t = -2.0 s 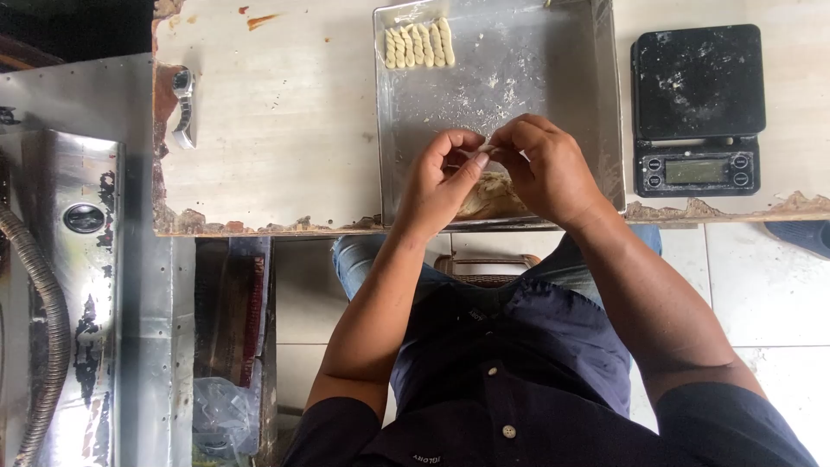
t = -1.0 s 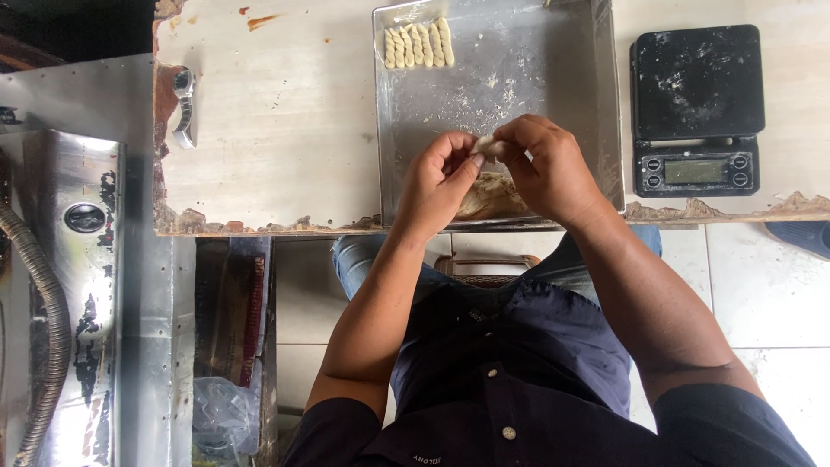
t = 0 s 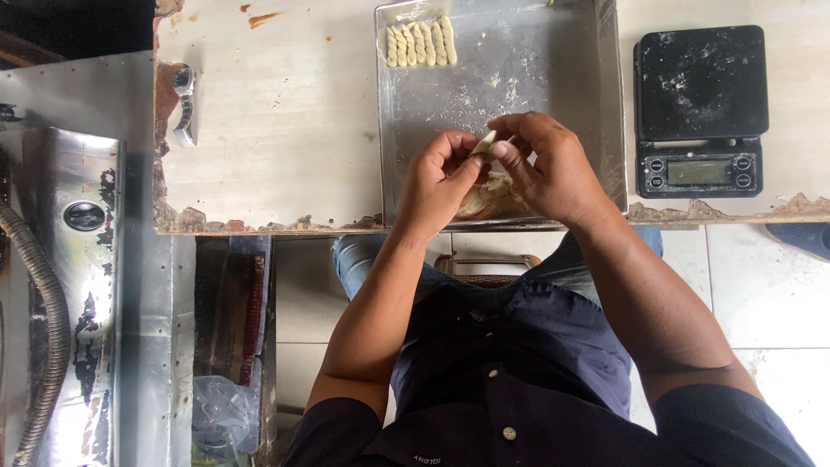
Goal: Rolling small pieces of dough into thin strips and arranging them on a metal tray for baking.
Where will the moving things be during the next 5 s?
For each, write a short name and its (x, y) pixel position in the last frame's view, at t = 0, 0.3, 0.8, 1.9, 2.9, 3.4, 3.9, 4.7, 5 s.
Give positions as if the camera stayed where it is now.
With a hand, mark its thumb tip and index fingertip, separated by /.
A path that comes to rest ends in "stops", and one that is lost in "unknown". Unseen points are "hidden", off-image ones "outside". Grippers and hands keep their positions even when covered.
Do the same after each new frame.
right hand: (491, 139)/(498, 143) (496, 149)/(500, 149) (496, 151)/(492, 144) (493, 158)/(504, 108) (497, 156)/(496, 155) (488, 160)/(489, 145) (493, 146)/(501, 141) (489, 146)/(491, 142) (497, 143)/(497, 143)

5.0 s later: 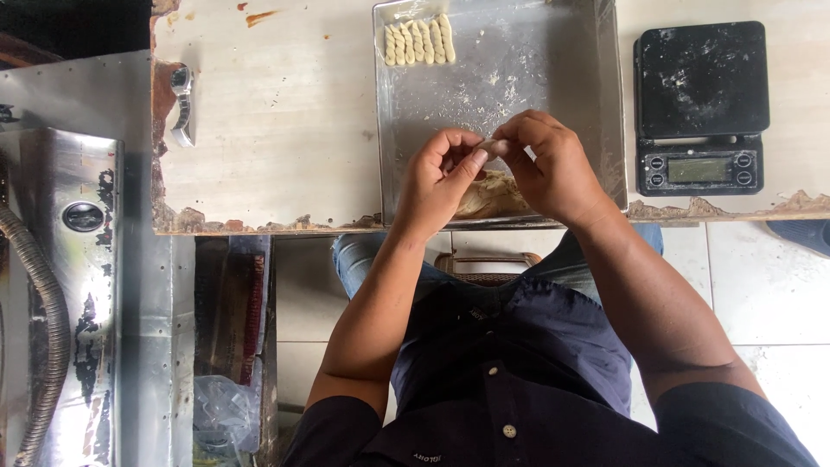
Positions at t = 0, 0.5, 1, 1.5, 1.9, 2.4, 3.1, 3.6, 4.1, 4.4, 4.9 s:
right hand: (496, 141)/(496, 142) (492, 137)/(492, 145) (490, 144)/(492, 137) (490, 144)/(491, 140) (493, 141)/(494, 140) (489, 143)/(490, 138) (493, 159)/(496, 118) (490, 152)/(490, 130) (497, 153)/(496, 151) (497, 152)/(498, 144) (499, 152)/(490, 138)

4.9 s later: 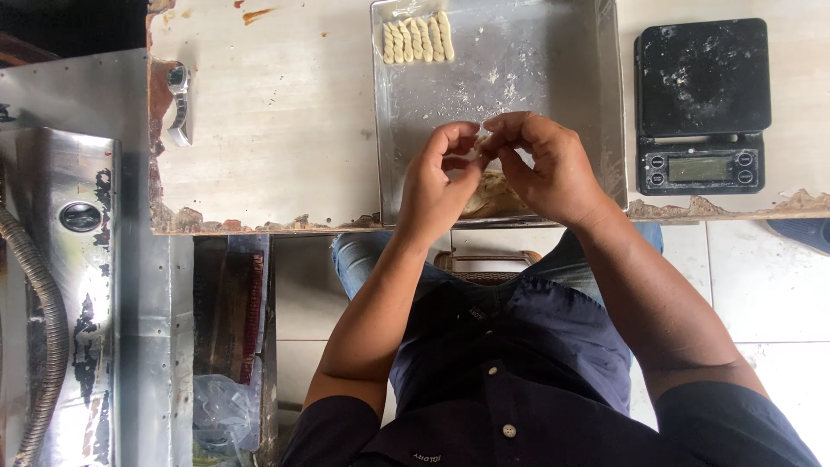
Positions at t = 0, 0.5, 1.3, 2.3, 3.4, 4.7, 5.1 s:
left hand: (483, 160)/(474, 130) (481, 160)/(463, 113) (481, 157)/(481, 132) (481, 154)/(482, 142) (468, 141)/(473, 138) (487, 152)/(490, 145) (494, 157)/(482, 134)
right hand: (498, 151)/(489, 137) (490, 150)/(492, 144) (497, 136)/(490, 138) (480, 155)/(484, 133) (486, 167)/(493, 125) (497, 151)/(502, 114) (499, 145)/(498, 146)

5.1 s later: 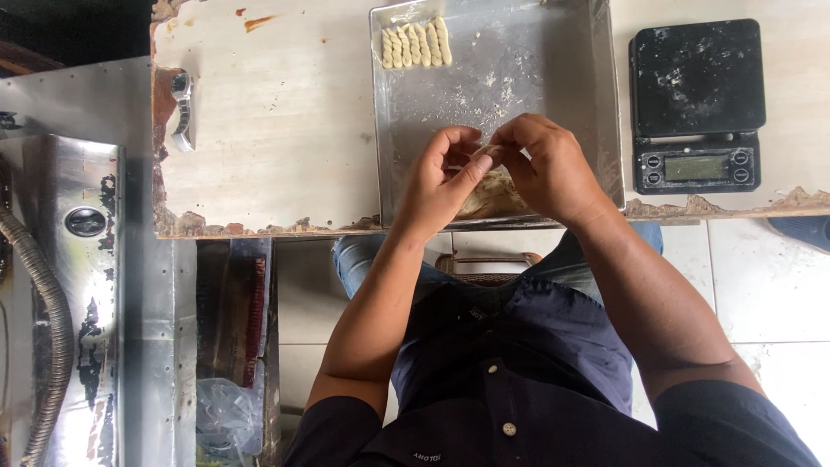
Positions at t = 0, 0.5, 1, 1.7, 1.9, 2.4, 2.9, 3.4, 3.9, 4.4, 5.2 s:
left hand: (491, 158)/(480, 135) (489, 155)/(491, 139) (479, 150)/(479, 133) (466, 145)/(474, 137) (475, 153)/(479, 141) (472, 153)/(462, 138) (477, 158)/(472, 135) (481, 166)/(473, 123) (483, 159)/(482, 144) stops
right hand: (496, 146)/(495, 147) (493, 158)/(489, 117) (491, 153)/(486, 125) (489, 156)/(485, 156) (487, 154)/(486, 141) (491, 159)/(490, 144) (492, 149)/(493, 137) (487, 151)/(485, 147) (493, 150)/(494, 141) (491, 151)/(493, 148) (492, 146)/(491, 139)

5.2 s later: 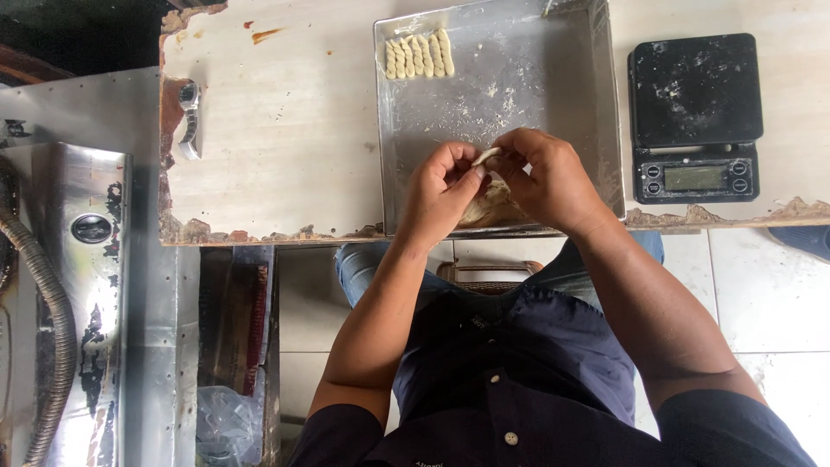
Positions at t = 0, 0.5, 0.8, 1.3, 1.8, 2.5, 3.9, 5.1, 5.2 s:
right hand: (494, 157)/(494, 150) (495, 163)/(494, 157) (483, 161)/(484, 145) (481, 170)/(487, 141) (480, 182)/(491, 121) (492, 171)/(495, 134) (481, 169)/(490, 167) (495, 158)/(495, 152) (492, 155)/(502, 158)

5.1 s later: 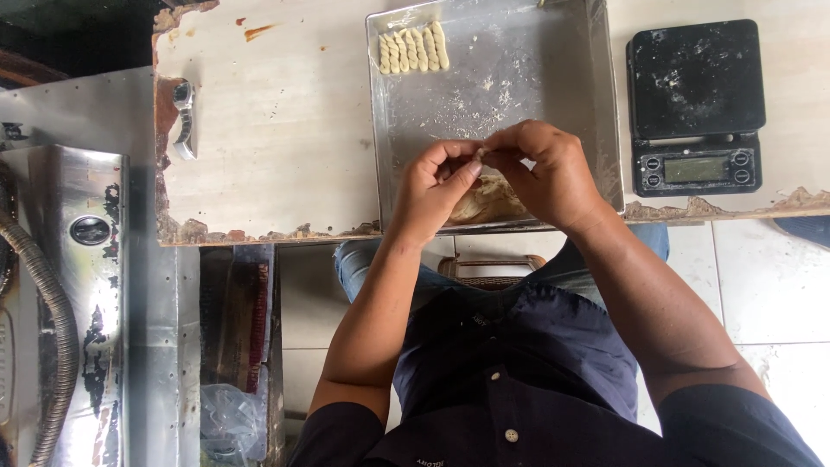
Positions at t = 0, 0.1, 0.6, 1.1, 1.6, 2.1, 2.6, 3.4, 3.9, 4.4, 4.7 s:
small piece of pale dough: (481, 154) (485, 149) (483, 153) (481, 158) (484, 155) (481, 154) (477, 152) (489, 154) (469, 235) hidden hidden
left hand: (482, 161)/(479, 147) (481, 159)/(477, 145) (480, 154)/(482, 142) (480, 161)/(483, 148) (478, 158)/(477, 146) (476, 157)/(477, 145) (475, 159)/(479, 139) (447, 155)/(444, 130) (415, 195)/(455, 152) (455, 283)/(534, 201) (443, 260)/(509, 225)
right hand: (491, 153)/(491, 147) (489, 150)/(499, 153) (482, 159)/(486, 148) (481, 160)/(488, 156) (483, 170)/(485, 151) (481, 163)/(484, 150) (481, 156)/(478, 147) (484, 149)/(490, 143) (468, 254)/(463, 247) (394, 365)/(367, 252) (420, 441)/(385, 334)

